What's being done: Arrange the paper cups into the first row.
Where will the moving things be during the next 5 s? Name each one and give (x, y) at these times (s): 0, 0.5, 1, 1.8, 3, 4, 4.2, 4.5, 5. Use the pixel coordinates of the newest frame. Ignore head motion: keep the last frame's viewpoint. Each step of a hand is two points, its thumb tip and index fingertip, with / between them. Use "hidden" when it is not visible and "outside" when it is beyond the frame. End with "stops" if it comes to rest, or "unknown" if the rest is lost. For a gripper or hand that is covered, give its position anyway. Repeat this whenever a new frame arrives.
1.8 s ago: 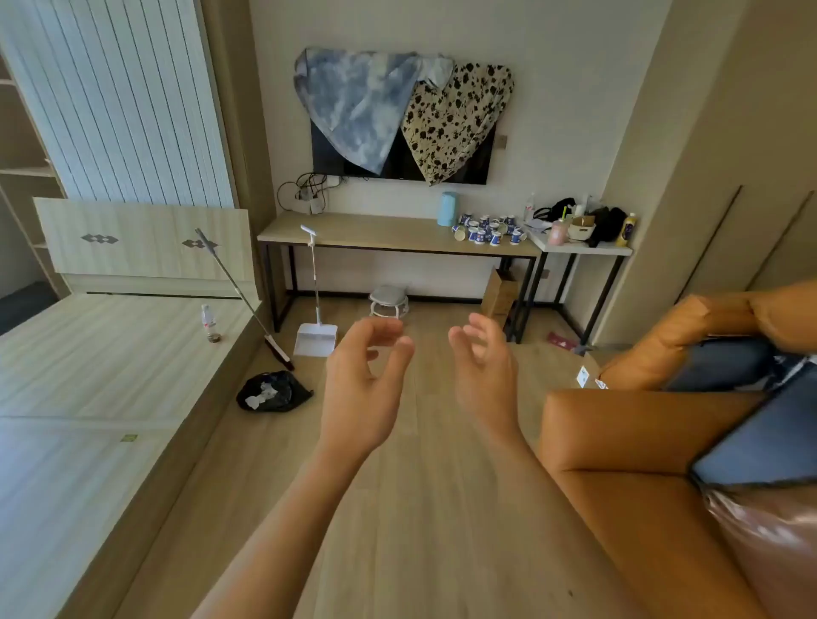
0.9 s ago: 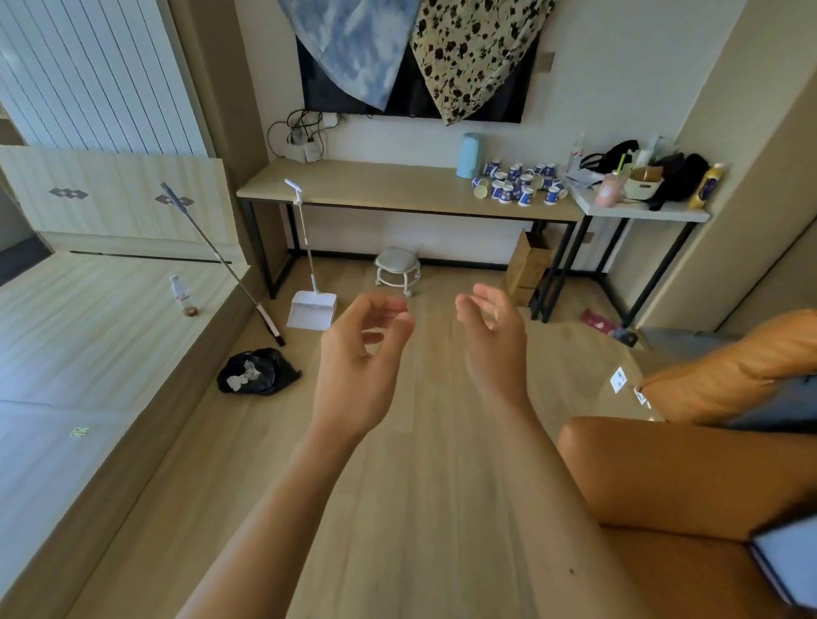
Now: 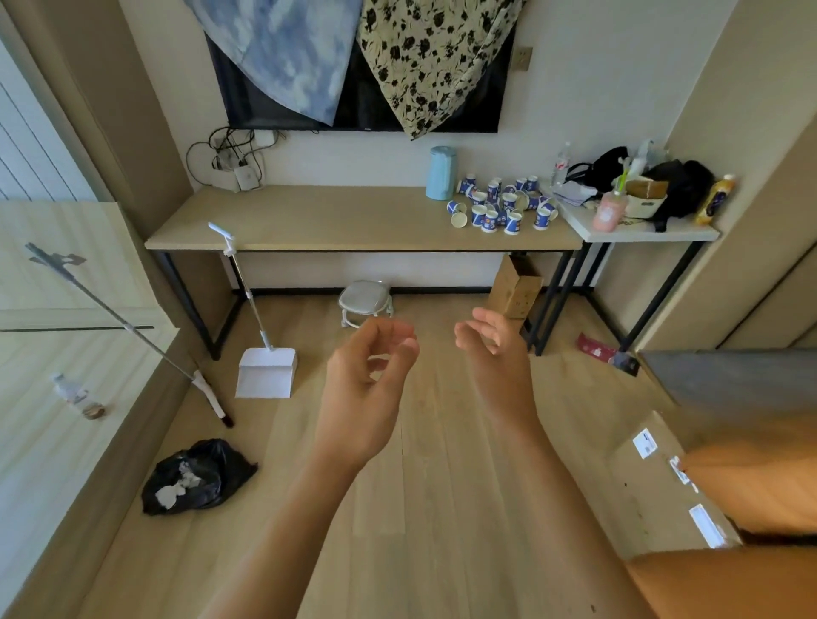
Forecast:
blue and white paper cup: (458, 218) (458, 218) (458, 218) (458, 218) (456, 214) (435, 189) (429, 185) (417, 183) (404, 182)
blue and white paper cup: (456, 207) (456, 207) (456, 207) (456, 207) (456, 207) (456, 207) (456, 207) (443, 210) (441, 223)
left hand: (408, 340)/(416, 338) (436, 205)/(440, 206) (428, 166)/(430, 170) (412, 135)/(414, 139) (430, 146)/(431, 151) (432, 191)/(435, 180) (431, 190)/(427, 181) (422, 187)/(415, 179) (410, 187)/(400, 181)
right hand: (461, 322)/(471, 305) (461, 214)/(467, 209) (446, 187)/(451, 186) (428, 162)/(433, 164) (448, 213)/(459, 211) (431, 177)/(433, 185) (435, 176)/(436, 181) (452, 204)/(438, 201) (448, 214)/(436, 216)

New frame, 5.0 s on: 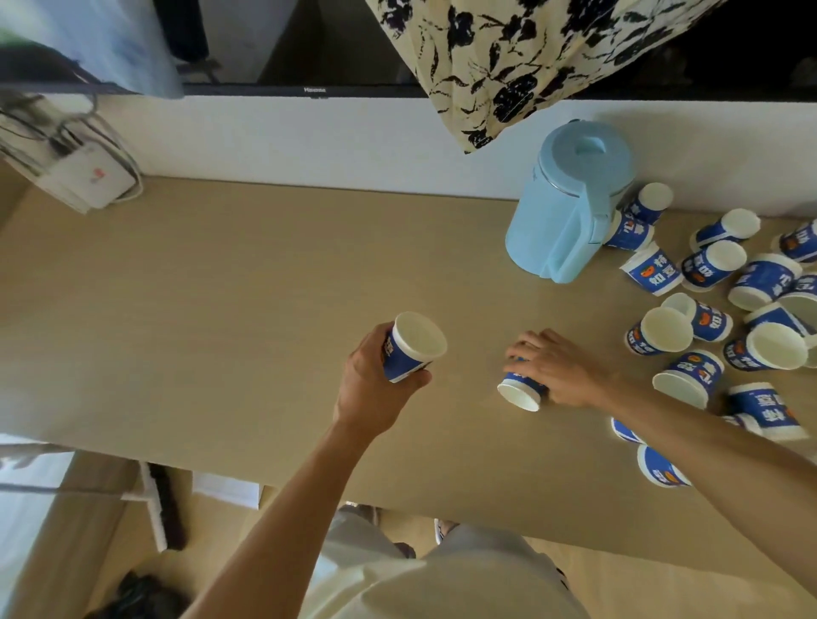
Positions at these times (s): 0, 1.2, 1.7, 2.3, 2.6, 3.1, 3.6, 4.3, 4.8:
blue and white paper cup: (411, 347) (135, 206) (174, 193) (180, 174) stops
blue and white paper cup: (523, 387) (213, 224) (217, 200) (215, 197) (208, 190) (213, 181) stops
left hand: (427, 376)/(404, 333) (159, 221)/(128, 198) (193, 206)/(170, 188) (197, 186)/(175, 172) (195, 184)/(175, 171) (190, 203)/(158, 182) (194, 224)/(167, 202) (223, 225)/(206, 212) (268, 232)/(255, 216)
right hand: (548, 384)/(511, 371) (197, 243)/(217, 213) (209, 215)/(221, 191) (208, 213)/(219, 188) (203, 206)/(213, 181) (208, 197)/(223, 177) (211, 191)/(231, 173) (252, 217)/(280, 192) (351, 212)/(392, 191)

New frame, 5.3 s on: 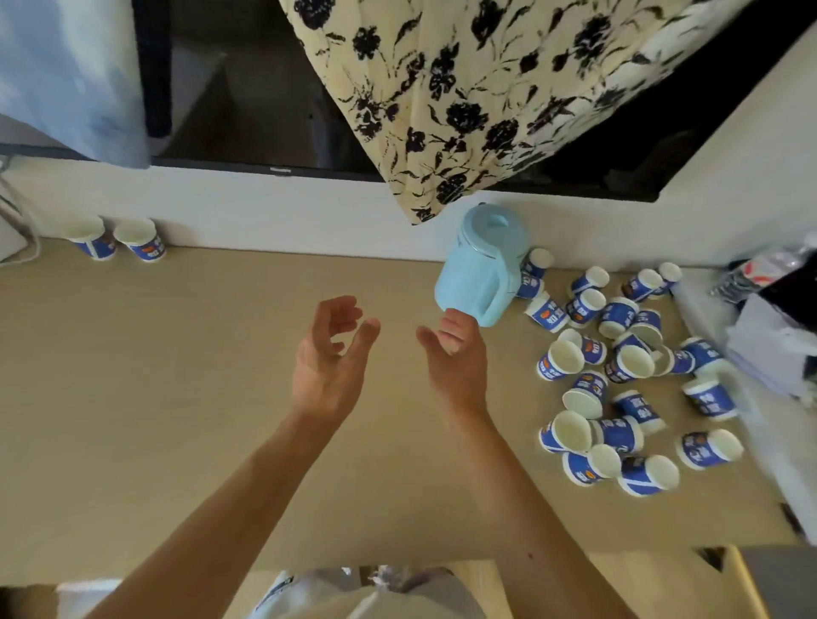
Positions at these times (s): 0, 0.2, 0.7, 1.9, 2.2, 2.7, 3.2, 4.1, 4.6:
blue and white paper cup: (566, 433) (566, 433) (566, 433) (580, 409) (546, 411) (525, 428) (459, 443) (252, 398) (144, 344)
blue and white paper cup: (591, 465) (591, 465) (591, 465) (591, 465) (592, 470) (564, 474) (536, 428) (373, 370) (258, 322)
left hand: (372, 316)/(358, 302) (428, 335)/(413, 319) (519, 368)/(512, 350) (604, 434)/(587, 395) (576, 433)/(554, 396) (554, 449)/(526, 411) (486, 464)/(459, 431) (281, 412)/(243, 384) (172, 358)/(134, 330)
right hand: (420, 325)/(445, 311) (469, 352)/(494, 340) (561, 405)/(596, 385) (601, 416)/(592, 363) (590, 444)/(595, 417) (579, 481)/(570, 446) (529, 436)/(547, 401) (359, 387)/(376, 349) (237, 339)/(268, 307)

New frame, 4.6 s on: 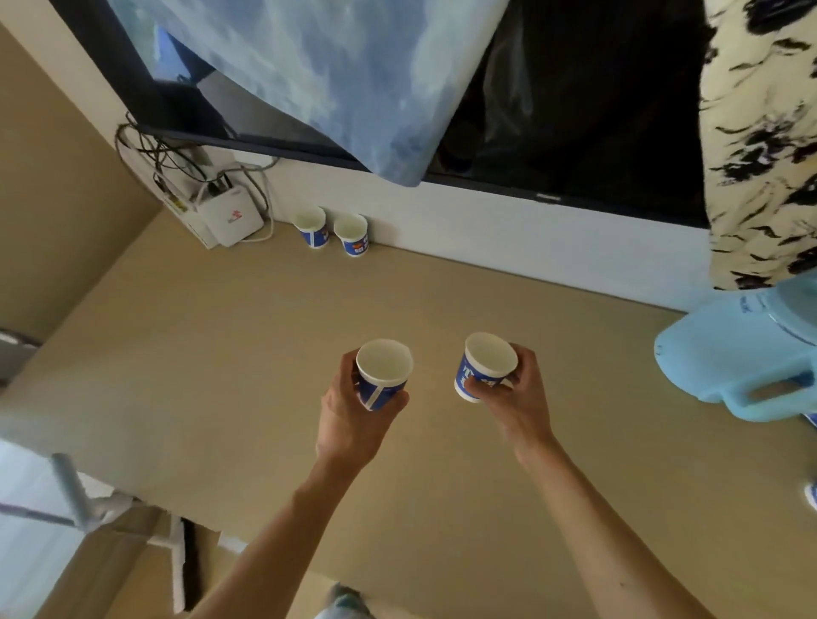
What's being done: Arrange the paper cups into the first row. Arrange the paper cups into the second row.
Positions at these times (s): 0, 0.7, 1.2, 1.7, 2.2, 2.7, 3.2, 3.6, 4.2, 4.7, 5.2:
blue and white paper cup: (382, 373) (337, 315) (339, 308) (343, 299) (381, 287) (432, 257) stops
blue and white paper cup: (484, 366) (390, 268) (391, 245) stops
left hand: (406, 395)/(377, 358) (352, 335)/(339, 305) (354, 332)/(344, 299) (359, 323)/(347, 291) (394, 308)/(384, 278) (390, 315)/(373, 288) (387, 316)/(375, 290) (392, 327)/(379, 300) (476, 427)/(463, 399) outside/(666, 594) outside
right hand: (466, 385)/(496, 351) (380, 282)/(399, 255) (381, 259)/(399, 240) (391, 269)/(417, 242) (379, 315)/(386, 282) (423, 275)/(439, 256) (425, 274)/(446, 254) (436, 297)/(465, 267) (536, 405)/(566, 375) (731, 585)/(748, 547) outside

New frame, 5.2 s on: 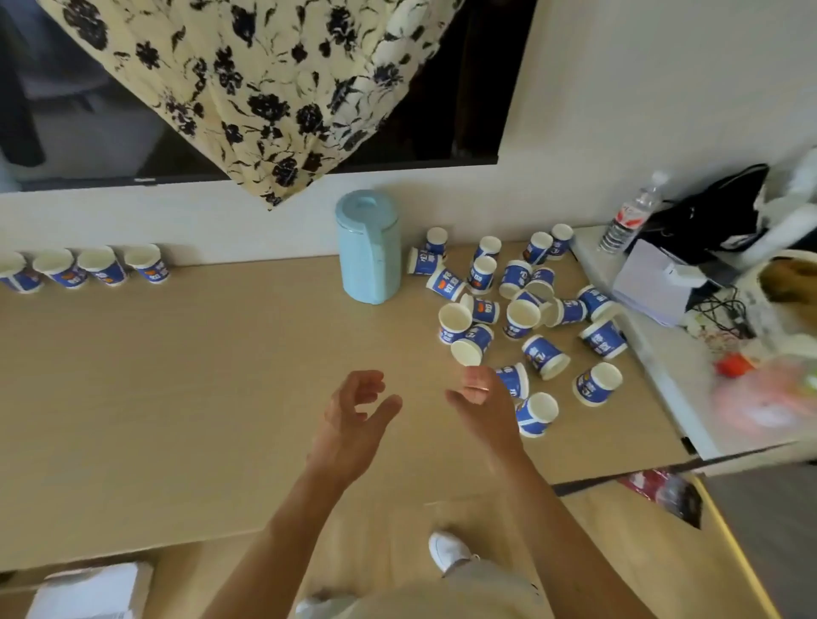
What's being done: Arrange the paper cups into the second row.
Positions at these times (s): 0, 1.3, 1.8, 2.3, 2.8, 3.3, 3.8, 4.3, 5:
blue and white paper cup: (536, 413) (509, 356) (449, 360) (436, 365) (414, 367) (276, 403) outside outside (33, 360)
blue and white paper cup: (512, 382) (512, 382) (512, 382) (502, 366) (508, 366) (368, 364) (170, 404) (132, 366) (156, 277)
left hand: (394, 395)/(384, 377) (525, 346)/(522, 358) (468, 344)/(455, 366) (458, 352)/(432, 362) (439, 361)/(404, 361) (299, 397)/(264, 395) (24, 497)/outside (13, 416)/outside (56, 367)/(18, 347)
right hand: (445, 393)/(463, 372) (518, 374)/(539, 358) (494, 370)/(492, 389) (536, 379)/(529, 391) (490, 361)/(518, 361) (351, 387)/(375, 354) (162, 435)/(187, 386) (125, 391)/(153, 355) (161, 298)/(172, 273)

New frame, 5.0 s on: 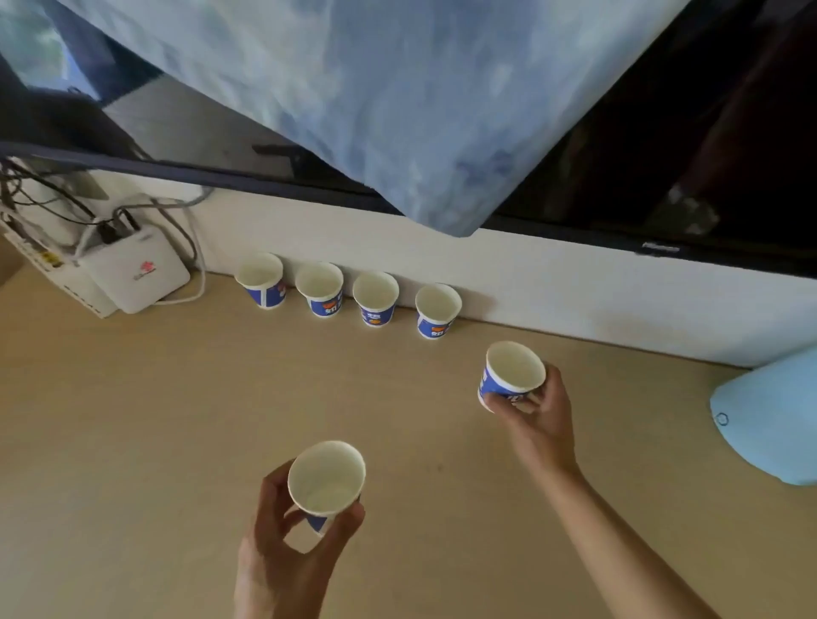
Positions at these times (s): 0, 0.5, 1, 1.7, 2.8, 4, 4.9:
blue and white paper cup: (327, 485) (318, 455) (311, 429) (244, 328) (248, 322) (248, 322) hidden
blue and white paper cup: (509, 375) (495, 327) (496, 321) (494, 322) (494, 322) (494, 322) hidden
right hand: (485, 398)/(515, 364) (475, 343)/(502, 318) (480, 349)/(517, 322) (352, 414)/(362, 369) (323, 395)/(336, 352) unknown

